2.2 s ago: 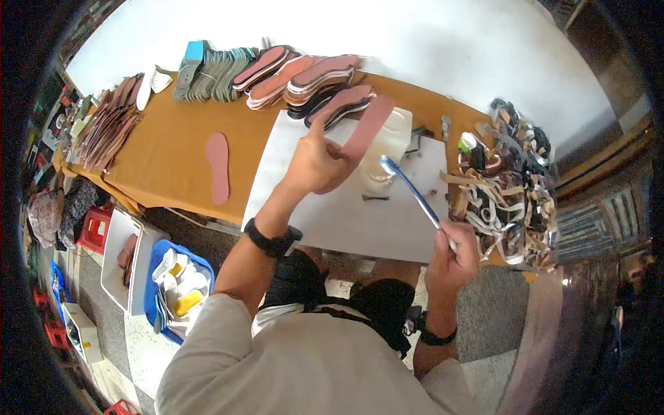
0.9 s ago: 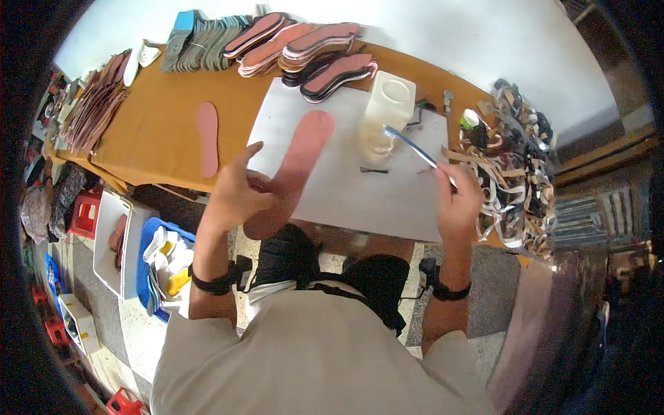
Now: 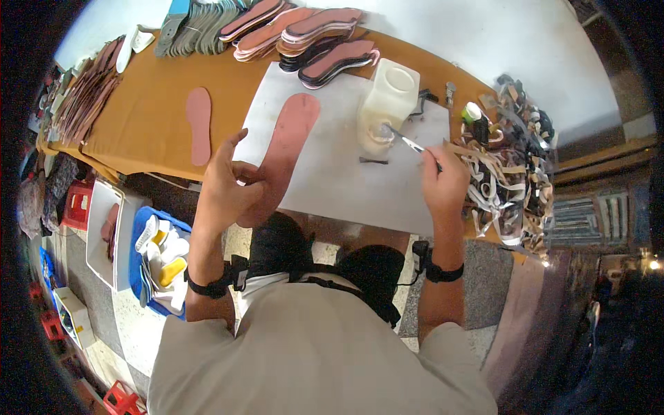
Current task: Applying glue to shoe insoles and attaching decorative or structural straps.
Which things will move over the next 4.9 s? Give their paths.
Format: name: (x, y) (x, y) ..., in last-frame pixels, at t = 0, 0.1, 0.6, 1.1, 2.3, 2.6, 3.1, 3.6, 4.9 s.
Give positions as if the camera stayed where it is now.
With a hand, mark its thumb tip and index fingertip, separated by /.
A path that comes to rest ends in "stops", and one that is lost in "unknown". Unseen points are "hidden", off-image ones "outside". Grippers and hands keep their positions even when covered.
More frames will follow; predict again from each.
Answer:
pink insole: (280, 161) (281, 159) (307, 158) (317, 160) (333, 167) (336, 171) (334, 168) (341, 187) (316, 128)
blue and white toothbrush: (413, 144) (414, 147) (417, 154) (420, 150) (400, 163) (418, 151) (422, 165) (445, 150) (437, 172)
left hand: (259, 187)/(244, 137) (261, 185)/(246, 135) (282, 181)/(266, 128) (291, 180)/(274, 128) (308, 181)/(289, 128) (305, 188)/(292, 136) (311, 189)/(303, 141) (317, 210)/(321, 157) (304, 134)/(292, 92)
right hand: (426, 152)/(428, 152) (429, 157)/(432, 155) (436, 170)/(437, 166) (436, 172)/(438, 167) (433, 196)/(432, 184) (446, 188)/(446, 177) (446, 207)/(450, 196) (461, 191)/(462, 182) (456, 213)/(459, 203)

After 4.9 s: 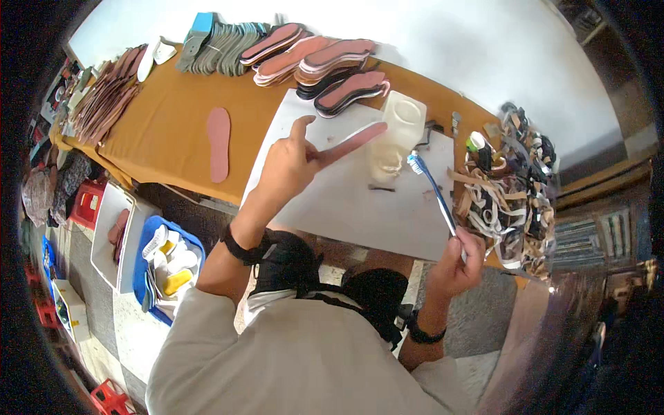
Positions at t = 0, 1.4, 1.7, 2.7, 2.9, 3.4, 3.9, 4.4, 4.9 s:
pink insole: (330, 156) (347, 158) (345, 163) (344, 166) (311, 153) (316, 124) (349, 150) (344, 187) (334, 194)
blue and white toothbrush: (440, 199) (348, 191) (398, 181) (405, 188) (456, 192) (452, 207) (409, 188) (442, 185) (444, 198)
left hand: (319, 160)/(309, 120) (312, 170)/(278, 120) (308, 175)/(274, 123) (301, 176)/(268, 127) (277, 151)/(241, 102) (314, 138)/(293, 93) (353, 167)/(318, 112) (340, 204)/(323, 147) (327, 208)/(321, 162)
right hand: (457, 238)/(459, 228) (387, 222)/(388, 211) (422, 215)/(425, 206) (426, 222)/(428, 213) (466, 231)/(468, 222) (462, 242)/(465, 234) (426, 220)/(431, 210) (450, 218)/(455, 210) (457, 230)/(459, 222)

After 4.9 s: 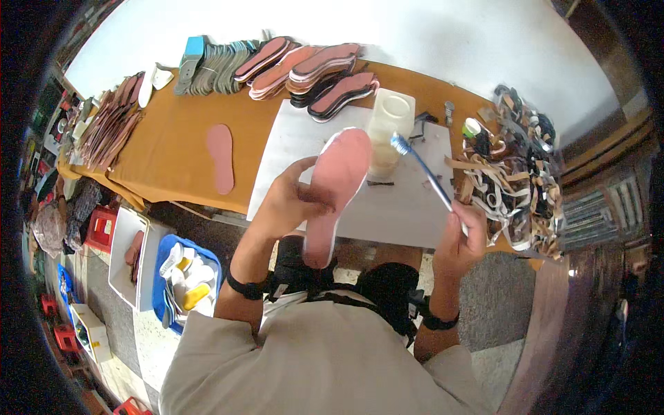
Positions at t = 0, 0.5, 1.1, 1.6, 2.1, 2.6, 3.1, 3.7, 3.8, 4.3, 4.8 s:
pink insole: (332, 192) (333, 205) (334, 207) (315, 169) (309, 167) (309, 176) (310, 174) (302, 174) (295, 174) stops
blue and white toothbrush: (433, 181) (412, 187) (422, 172) (420, 172) (406, 169) stops
white strap: hidden hidden hidden hidden hidden hidden hidden hidden hidden (561, 220) (571, 202)
left hand: (326, 206)/(317, 163) (331, 214)/(343, 182) (329, 229)/(334, 183) (314, 169)/(312, 156) (307, 166)/(310, 155) (309, 174)/(312, 157) (308, 172)/(313, 156) (302, 172)/(302, 153) (295, 174)/(295, 155) stops
right hand: (454, 213)/(455, 204) (439, 219)/(440, 212) (441, 200)/(441, 193) (436, 185)/(437, 181) (419, 186)/(425, 183) (422, 185)/(429, 187) (453, 193)/(456, 191) (493, 169)/(499, 164) (518, 165)/(519, 162) (559, 218)/(563, 220) (566, 210)/(564, 215)

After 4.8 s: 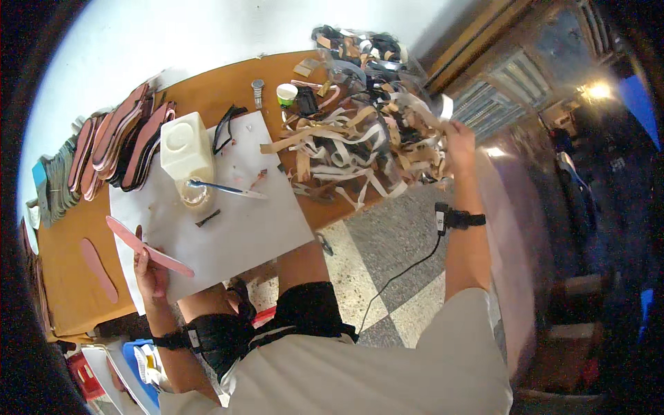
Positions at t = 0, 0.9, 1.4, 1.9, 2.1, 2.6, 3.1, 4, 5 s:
pink insole: (146, 249) (152, 235) (152, 194) (153, 194) (156, 191) (155, 198) stops
white strap: (446, 110) (434, 121) (437, 134) (448, 140) (449, 138) (339, 177) (354, 180) (428, 134) (448, 131)
left hand: (145, 248)/(141, 227) (152, 239)/(143, 224) (138, 204)/(131, 175) (148, 198)/(130, 168) (155, 211)/(133, 167) (286, 227)/(289, 184) (328, 199)/(330, 192) (313, 155)/(319, 161) (322, 180)/(321, 169)
right hand: (442, 122)/(443, 128) (431, 124)/(431, 124) (434, 146)/(434, 148) (444, 142)/(442, 146) (443, 141)/(439, 147) (337, 192)/(339, 192) (345, 192)/(350, 198) (449, 138)/(445, 138) (457, 121)/(456, 125)

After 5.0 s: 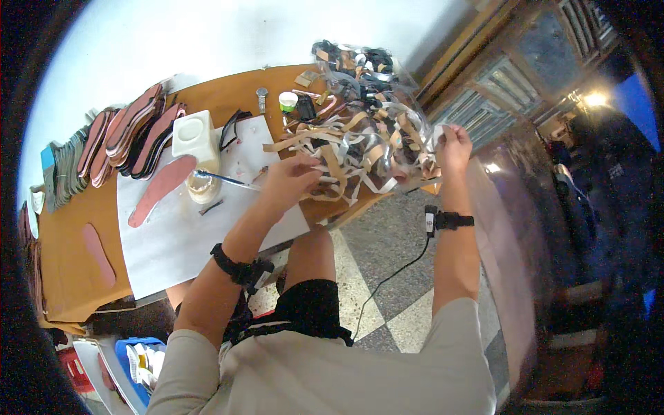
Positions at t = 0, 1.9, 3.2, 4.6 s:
white strap: (437, 135) (312, 194) (238, 275) (205, 255)
left hand: (319, 175)/(319, 166) (291, 197)/(291, 206) (213, 281)/(214, 274) (195, 256)/(195, 248)
right hand: (445, 125)/(444, 129) (429, 142)/(426, 148) (259, 267)/(262, 262) (213, 250)/(212, 268)

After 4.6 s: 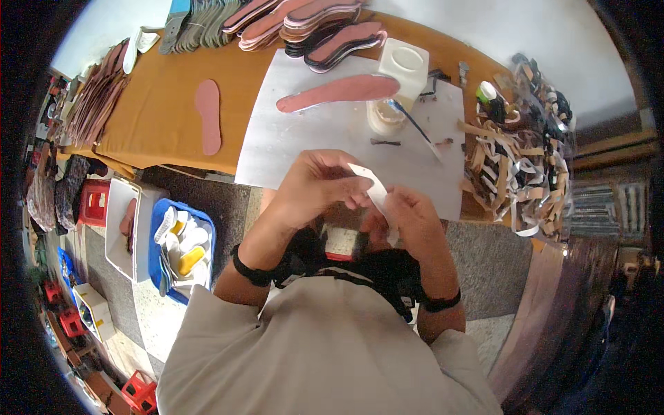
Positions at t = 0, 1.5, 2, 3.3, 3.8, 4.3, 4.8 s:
pink insole: (337, 91) (337, 91) (337, 91) (337, 91) (353, 87) (340, 76) (387, 150)
white strap: (375, 191) (369, 184) (362, 192) (392, 176) (455, 184) (457, 202) (495, 203)
left hand: (366, 186)/(370, 178) (366, 181)/(371, 183) (349, 157)/(350, 171) (371, 161)/(365, 160) (359, 84)/(351, 43) (352, 84)/(341, 46) (379, 151)/(403, 91)
right hand: (388, 192)/(368, 206) (373, 193)/(373, 192) (370, 216)/(371, 210) (401, 183)/(401, 178) (462, 196)/(464, 190) (465, 207)/(468, 199) (503, 206)/(505, 193)

